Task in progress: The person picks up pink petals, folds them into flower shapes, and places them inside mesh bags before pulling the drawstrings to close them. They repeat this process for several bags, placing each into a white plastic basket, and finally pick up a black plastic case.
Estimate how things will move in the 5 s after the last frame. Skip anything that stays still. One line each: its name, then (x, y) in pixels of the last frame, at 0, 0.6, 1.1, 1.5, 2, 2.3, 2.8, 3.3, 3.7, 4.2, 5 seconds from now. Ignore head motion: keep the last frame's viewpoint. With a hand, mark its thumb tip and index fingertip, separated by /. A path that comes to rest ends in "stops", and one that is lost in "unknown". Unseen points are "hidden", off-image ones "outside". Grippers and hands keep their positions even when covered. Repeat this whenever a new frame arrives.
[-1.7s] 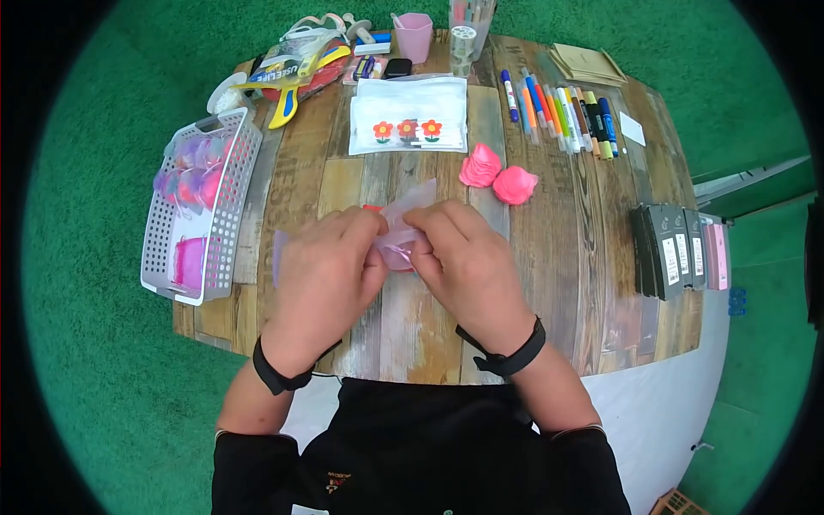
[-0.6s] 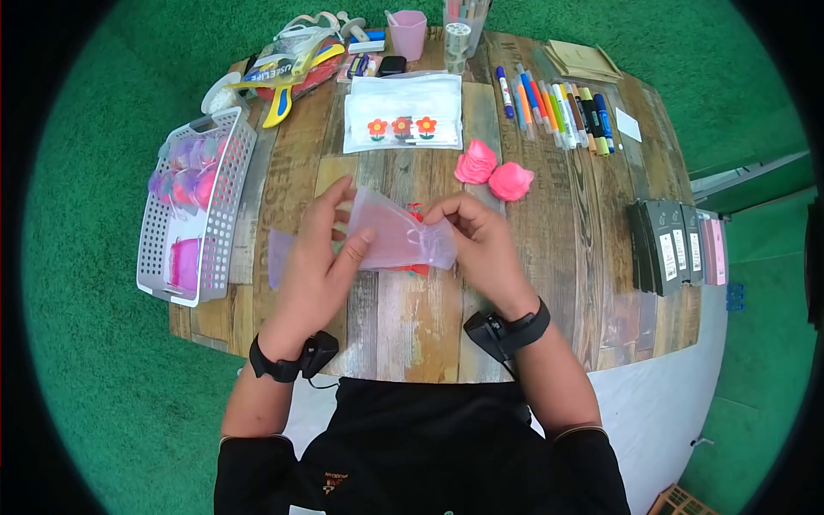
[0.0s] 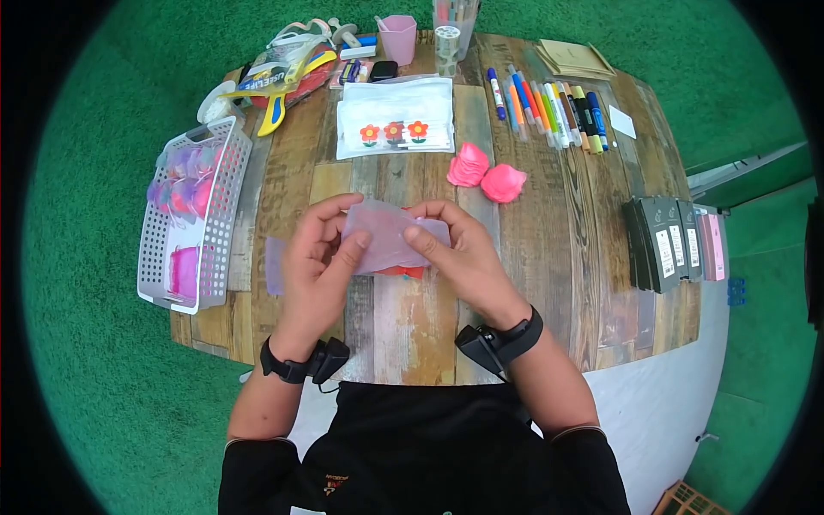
pale pink mesh bag: (390, 237) (393, 239) (396, 241) (400, 247) (396, 258) (338, 254) (181, 250) (187, 260) (196, 266) (178, 270) (175, 265)
stack of red mesh bags: (404, 270) (404, 270) (404, 270) (384, 236) (339, 238) (287, 252) (172, 257) (182, 265) (185, 260) (175, 265) (177, 259)
purple mesh drawstring bag: (274, 264) (274, 264) (274, 264) (274, 264) (274, 264) (274, 264) (274, 264) (274, 264) (274, 264) (274, 264) (383, 241)
left hand: (363, 236)/(355, 197) (357, 219)/(356, 216) (372, 253)/(377, 219) (386, 289)/(388, 248) (339, 262)/(339, 216) (245, 250)/(247, 238) (153, 245)/(155, 250) (161, 259)/(152, 254) (184, 273)/(179, 266) (152, 255)/(150, 254) (379, 261)/(394, 194)
right hand: (405, 234)/(409, 218) (420, 216)/(434, 223) (413, 230)/(428, 219) (413, 241)/(422, 222) (387, 263)/(399, 243) (336, 280)/(344, 242) (368, 274)/(364, 249) (365, 276)/(362, 256) (363, 279)/(361, 259) (324, 276)/(314, 243) (413, 224)/(409, 209)

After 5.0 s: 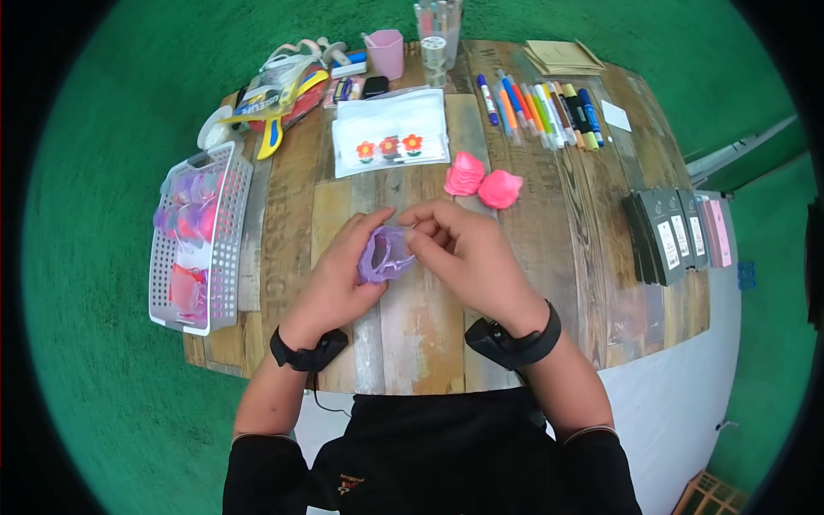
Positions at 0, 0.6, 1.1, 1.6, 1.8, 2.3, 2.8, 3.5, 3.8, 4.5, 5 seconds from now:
purple mesh drawstring bag: (385, 255) (399, 247) (406, 268) stops
stack of pink petals: (500, 189) (500, 189) (497, 189) (494, 192) (494, 192) (519, 176) (496, 154) (476, 171) (468, 177) (464, 181) (440, 154)
left hand: (382, 276)/(391, 209) (395, 265)/(412, 201) (418, 240)/(423, 188) (465, 223)/(469, 187) (459, 214)/(459, 180) (446, 180)/(436, 161) (445, 196)/(430, 156) (441, 182)/(437, 172) (437, 179)/(433, 170) (436, 172)/(436, 158) (439, 156)/(438, 147)
right hand: (411, 238)/(406, 223) (441, 246)/(433, 226) (513, 184)/(524, 183) (503, 193)/(514, 184) (502, 192)/(514, 188) (527, 171)/(532, 165) (493, 141)/(493, 140) (472, 157)/(473, 156) (466, 160)/(461, 160) (460, 168)/(441, 153) (441, 148)/(443, 131)

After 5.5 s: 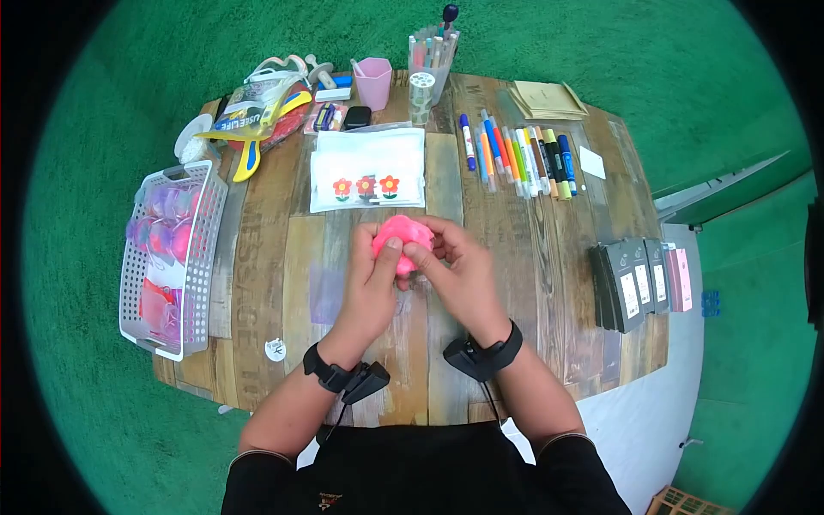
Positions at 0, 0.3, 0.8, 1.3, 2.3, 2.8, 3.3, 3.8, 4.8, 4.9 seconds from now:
purple mesh drawstring bag: (328, 295) (328, 295) (328, 295) (361, 299) (352, 290) (359, 276) (363, 267) (370, 275) (363, 240) (369, 233)
stack of pink petals: (402, 243) (407, 251) (407, 249) (405, 254) (398, 276) (381, 311) (378, 296) (383, 300) (395, 259) (400, 255)
left hand: (394, 238)/(398, 237) (406, 247)/(400, 243) (398, 250)/(386, 239) (377, 306)/(359, 288) (328, 285)/(351, 272) (337, 271)/(352, 257) (354, 281)/(360, 255) (362, 287)/(369, 263) (399, 295)/(405, 282) (399, 296)/(401, 282)
right hand: (411, 245)/(413, 221) (421, 248)/(417, 222) (414, 250)/(410, 233) (413, 255)/(413, 240) (403, 275)/(394, 256) (395, 303)/(386, 281) (387, 296)/(380, 279) (388, 295)/(382, 280) (405, 272)/(405, 248) (409, 269)/(410, 245)

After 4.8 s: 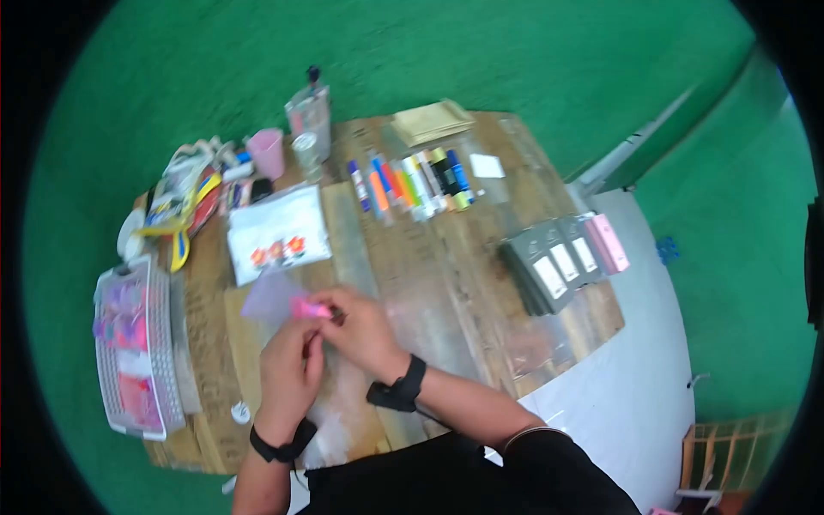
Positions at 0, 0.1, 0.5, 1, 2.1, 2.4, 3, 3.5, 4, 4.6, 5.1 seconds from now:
purple mesh drawstring bag: (274, 300) (278, 293) (289, 288) (293, 294) (291, 309) (288, 314) (304, 311) (298, 323) (303, 334) (315, 344) (298, 334)
stack of pink petals: (309, 309) (312, 305) (313, 314) (314, 305) (302, 303) (295, 307) (304, 307) (294, 321) (299, 336) (307, 351) (295, 346)
left hand: (317, 339)/(317, 327) (319, 340)/(315, 328) (302, 332)/(293, 330) (323, 338)/(314, 338) (335, 346)/(328, 346) (335, 344)/(330, 346) (326, 352)/(313, 338) (311, 336)/(291, 299) (311, 344)/(296, 309) (325, 363)/(316, 326) (306, 337)/(302, 318)
right hand: (320, 318)/(315, 298) (322, 315)/(318, 294) (321, 315)/(318, 297) (325, 307)/(321, 290) (320, 307)/(313, 281) (315, 308)/(307, 279) (321, 308)/(319, 277) (313, 322)/(308, 286) (316, 333)/(298, 290) (312, 350)/(296, 308) (314, 331)/(299, 300)

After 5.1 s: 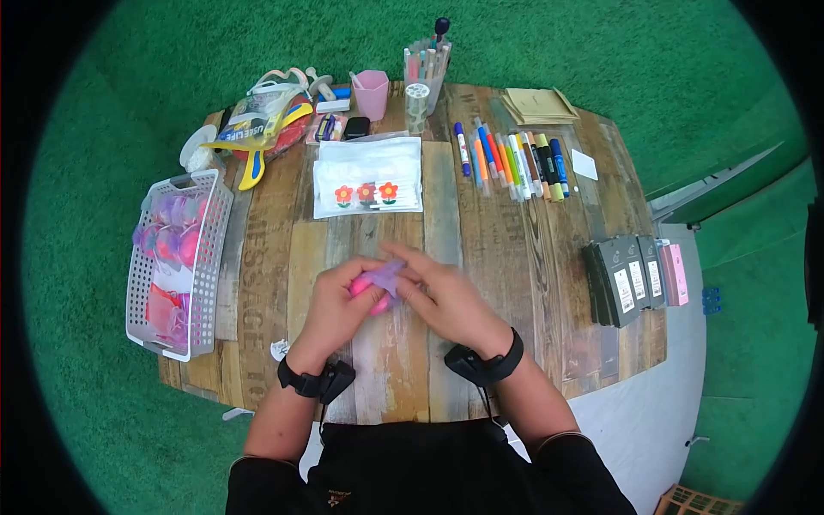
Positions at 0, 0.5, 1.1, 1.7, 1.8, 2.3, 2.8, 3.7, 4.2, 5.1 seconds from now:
purple mesh drawstring bag: (377, 283) (365, 272) (382, 291) (378, 291) (378, 291) (383, 297) (379, 296) (377, 287) (401, 294) (402, 311)
stack of pink petals: (369, 295) (359, 292) (386, 312) (374, 316) (374, 316) (374, 321) (377, 311) (383, 292) (409, 300) (407, 317)
left hand: (382, 288)/(383, 268) (366, 270)/(364, 261) (389, 291)/(387, 282) (385, 284)/(388, 290) (383, 282)/(386, 289) (389, 293)/(388, 296) (393, 303)/(388, 303) (370, 282)/(369, 271) (390, 294)/(383, 288) (387, 298)/(391, 287)
right hand: (399, 284)/(390, 247) (403, 272)/(404, 237) (404, 273)/(403, 265) (453, 237)/(442, 235) (450, 239)/(441, 233) (404, 289)/(402, 282) (406, 275)/(412, 277) (404, 276)/(406, 279) (407, 270)/(406, 273) (402, 289)/(396, 266)

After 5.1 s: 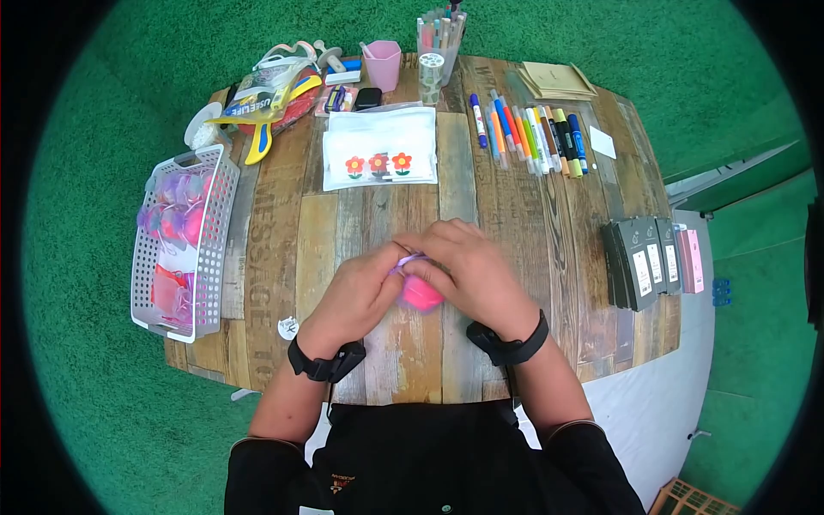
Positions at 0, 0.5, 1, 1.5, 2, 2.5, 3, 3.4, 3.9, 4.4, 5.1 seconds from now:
purple mesh drawstring bag: (416, 286) (407, 274) (405, 238) (412, 260) (420, 333) (414, 298) (405, 280) (402, 280) (394, 258) (390, 240) (399, 234)
stack of pink petals: (421, 292) (407, 279) (409, 233) (417, 257) (424, 333) (417, 298) (410, 282) (404, 284) (399, 261) (404, 230) (409, 229)
left hand: (400, 272)/(405, 261) (399, 262)/(401, 256) (378, 245)/(386, 239) (383, 266)/(386, 261) (396, 323)/(405, 321) (401, 287)/(414, 281) (398, 275)/(403, 264) (395, 270)/(398, 258) (378, 251)/(380, 239) (384, 252)/(387, 241) (389, 254)/(390, 247)
right hand: (416, 263)/(411, 238) (433, 241)/(440, 241) (416, 255)/(414, 264) (393, 274)/(384, 283) (406, 299)/(403, 302) (417, 263)/(418, 261) (417, 256)/(422, 255) (412, 263)/(418, 258) (417, 253)/(428, 234) (401, 261)/(407, 249) (404, 261)/(410, 252)

